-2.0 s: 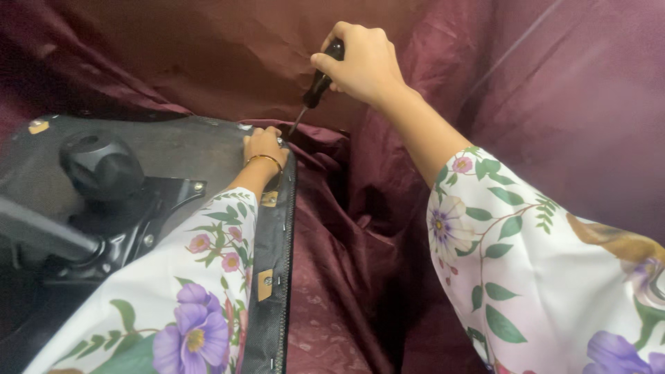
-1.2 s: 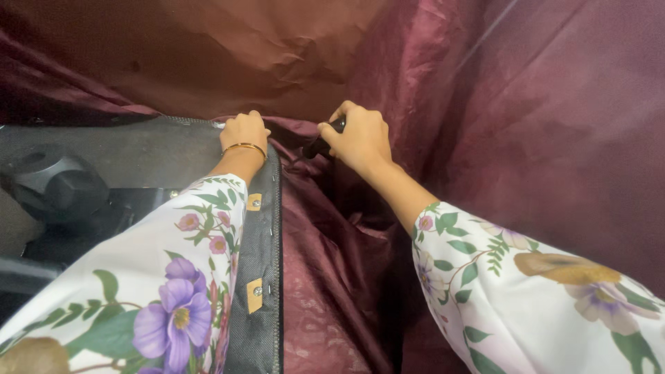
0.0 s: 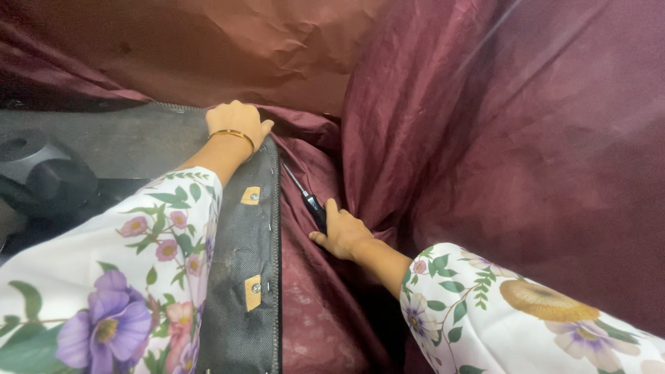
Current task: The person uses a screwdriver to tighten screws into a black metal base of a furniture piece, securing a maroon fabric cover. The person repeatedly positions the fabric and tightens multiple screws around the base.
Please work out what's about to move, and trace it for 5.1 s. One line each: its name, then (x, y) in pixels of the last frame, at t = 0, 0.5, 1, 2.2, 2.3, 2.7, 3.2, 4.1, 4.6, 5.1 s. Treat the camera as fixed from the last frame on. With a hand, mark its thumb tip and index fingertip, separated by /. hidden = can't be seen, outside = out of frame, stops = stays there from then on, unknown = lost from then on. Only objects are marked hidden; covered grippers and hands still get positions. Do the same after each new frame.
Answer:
left hand: (269, 125)/(248, 125) (249, 129)/(253, 120) (258, 125)/(258, 121) (257, 129)/(249, 126) (252, 130)/(250, 124) (255, 134)/(247, 122) (257, 127)/(260, 123) (258, 124)/(253, 116) (254, 129)/(257, 127) (260, 128)/(244, 125)

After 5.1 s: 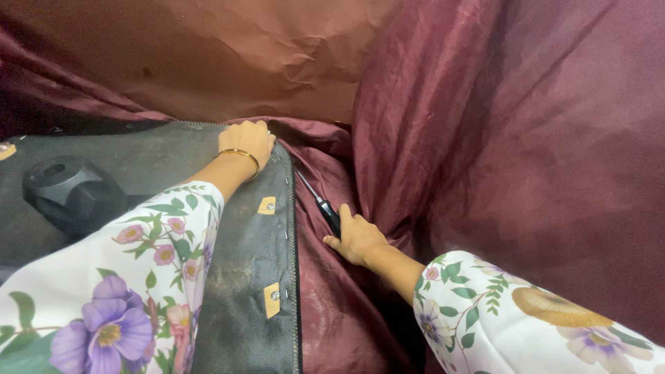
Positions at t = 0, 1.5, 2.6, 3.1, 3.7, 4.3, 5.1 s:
black-handled screwdriver: (326, 209) (329, 208) (328, 214) (317, 226) (315, 259) stops
left hand: (274, 137)/(259, 135) (274, 131)/(267, 133) (262, 226)/(258, 223) (272, 303)/(258, 259) (267, 326)/(254, 280) (266, 331)/(254, 286) (214, 290)/(230, 275)
right hand: (325, 240)/(344, 218) (327, 239)/(347, 216) (330, 242)/(350, 220) (323, 249)/(335, 215) (302, 285)/(301, 257) (303, 270)/(310, 261) (247, 276)/(246, 260)

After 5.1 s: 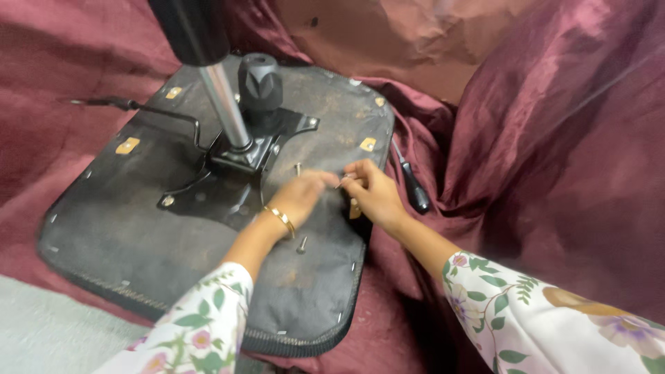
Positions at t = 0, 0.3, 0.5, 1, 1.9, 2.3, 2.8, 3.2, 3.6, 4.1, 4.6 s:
silver screw: (346, 179) (349, 174) (335, 181) (330, 178) (322, 174) stops
silver screw: (302, 244) (302, 244) (302, 244) (314, 200) (391, 96) (383, 94) (384, 98) (385, 102) (384, 101) (378, 100) (378, 100)
left hand: (322, 178)/(333, 175) (274, 175)/(287, 168) (305, 238)/(299, 220) (318, 203)/(310, 197) (358, 222)/(345, 179) (357, 222)/(347, 179) (357, 221)/(347, 179) (358, 223)/(348, 179) (357, 221)/(348, 178) (358, 220)/(347, 177) (354, 218)/(343, 180)
right hand: (346, 180)/(347, 170) (355, 180)/(352, 165) (337, 199)/(327, 178) (326, 211)/(318, 198) (401, 95)/(403, 88) (392, 96)/(393, 88) (394, 101)/(395, 88) (399, 100)/(392, 95) (396, 98)/(401, 86) (412, 106)/(411, 92) (420, 200)/(426, 200)

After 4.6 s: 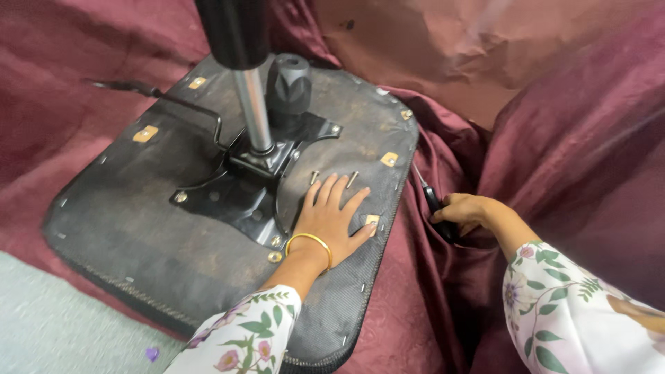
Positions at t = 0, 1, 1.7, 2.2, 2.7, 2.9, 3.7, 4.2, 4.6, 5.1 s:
black-handled screwdriver: (432, 199) (456, 103) (454, 111) (454, 104) (454, 110) (455, 106) (446, 86) (447, 72) (439, 76) (431, 64)
right hand: (432, 218)/(438, 219) (478, 103)/(479, 93) (476, 110)/(477, 106) (475, 104)/(478, 95) (473, 110)/(473, 105) (477, 108)/(477, 98) (451, 82)/(460, 74) (452, 66)/(459, 37) (438, 38)/(460, 33) (426, 45)/(437, 26)

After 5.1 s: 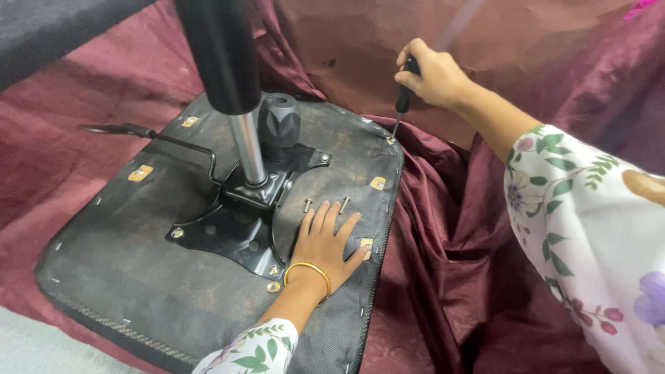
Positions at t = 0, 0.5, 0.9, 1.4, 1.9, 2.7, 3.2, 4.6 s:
black-handled screwdriver: (404, 98) (413, 97) (417, 99) (418, 101) (414, 95) (421, 101) (413, 96) (410, 94)
right hand: (399, 79)/(407, 62) (413, 67)/(430, 60) (442, 82)/(428, 72) (418, 82)/(444, 65) (417, 68)/(430, 56) (429, 70)/(459, 90) (419, 64)/(445, 56) (412, 70)/(427, 58)

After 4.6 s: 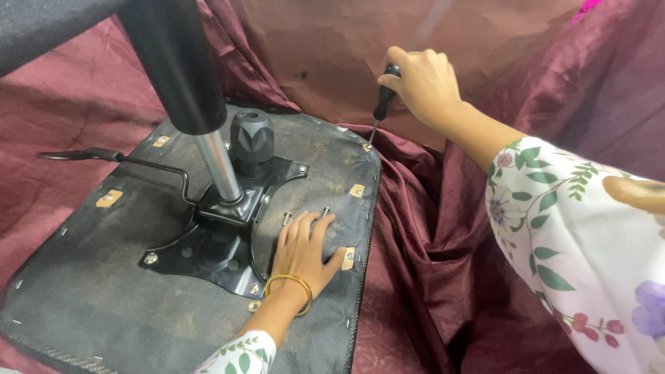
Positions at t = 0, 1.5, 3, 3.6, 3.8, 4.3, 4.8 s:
black-handled screwdriver: (382, 103) (396, 85) (394, 93) (394, 95) (393, 98) stops
silver screw: (368, 146) hidden (379, 133) stops
left hand: (341, 252)/(329, 215) (388, 104)/(394, 75) (397, 95)/(392, 72) stops
right hand: (383, 80)/(397, 67) (393, 86)/(407, 76) (401, 81)/(411, 70) (396, 81)/(418, 70) (402, 86)/(407, 63) (398, 87)/(403, 69) (396, 84)/(401, 61)

